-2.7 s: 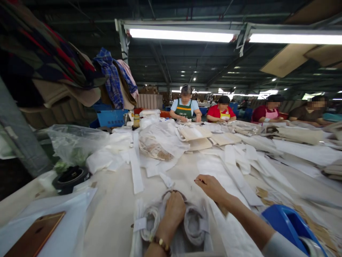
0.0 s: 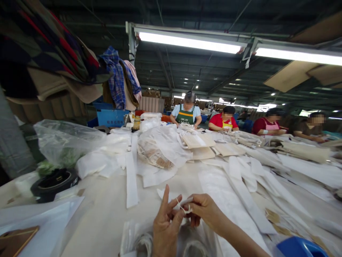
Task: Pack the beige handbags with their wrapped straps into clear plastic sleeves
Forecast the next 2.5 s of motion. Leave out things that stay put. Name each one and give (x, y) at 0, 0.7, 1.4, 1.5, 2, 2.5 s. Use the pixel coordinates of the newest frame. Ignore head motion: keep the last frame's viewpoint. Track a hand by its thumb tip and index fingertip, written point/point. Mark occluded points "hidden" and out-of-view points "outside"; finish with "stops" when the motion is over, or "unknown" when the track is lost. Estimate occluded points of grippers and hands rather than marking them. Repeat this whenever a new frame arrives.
beige handbag with wrapped straps: (168, 250) (168, 250) (168, 250) (168, 250) (168, 250) outside
brown paper hang tag: (185, 202) (185, 207) (186, 207) (185, 206) (184, 208) (192, 178)
left hand: (183, 206)/(166, 187) (180, 211)/(170, 192) (182, 210)/(183, 203) (180, 209)/(179, 202) (182, 212)/(170, 193) (184, 211)/(187, 211)
right hand: (183, 205)/(183, 211) (185, 212)/(183, 218) (193, 193)/(189, 202) (193, 195)/(190, 202) (184, 207)/(182, 210) (188, 192)/(188, 199)

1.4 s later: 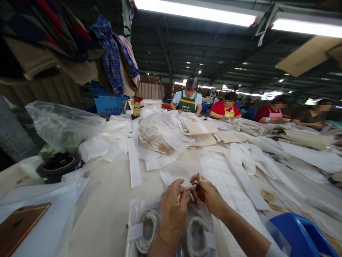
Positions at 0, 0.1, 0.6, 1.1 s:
beige handbag with wrapped straps: (174, 244) (174, 244) (174, 244) outside
brown paper hang tag: (189, 188) (188, 187) (187, 188) (194, 162)
left hand: (185, 190)/(186, 184) (183, 189)/(181, 183) (185, 191)/(173, 175) (186, 191)/(189, 191)
right hand: (196, 175)/(191, 183) (195, 177)/(191, 183) (187, 187)/(185, 190) (190, 174)/(190, 180)

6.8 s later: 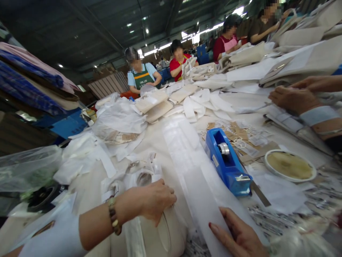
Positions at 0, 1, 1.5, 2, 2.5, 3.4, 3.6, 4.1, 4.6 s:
beige handbag with wrapped straps: (144, 228) (127, 236) (106, 207) (117, 219) (92, 256) (79, 256) outside outside outside
white foam strip: (204, 207) hidden hidden hidden (114, 253) (97, 253) (101, 256) (115, 253) (119, 247)
left hand: (156, 230)/(167, 210) (133, 231)/(135, 224) (129, 227)/(118, 234) (136, 234)/(130, 248) (112, 226)/(106, 239) unknown
right hand: (211, 222)/(208, 218) (153, 231)/(143, 243) unknown

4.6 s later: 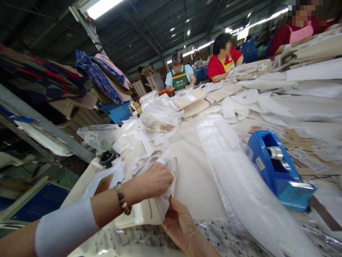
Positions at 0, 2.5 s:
beige handbag with wrapped straps: (144, 203) (160, 183)
left hand: (164, 182)/(161, 187) (191, 209)/(185, 206)
right hand: (169, 196)/(167, 194) (231, 179)/(236, 169)

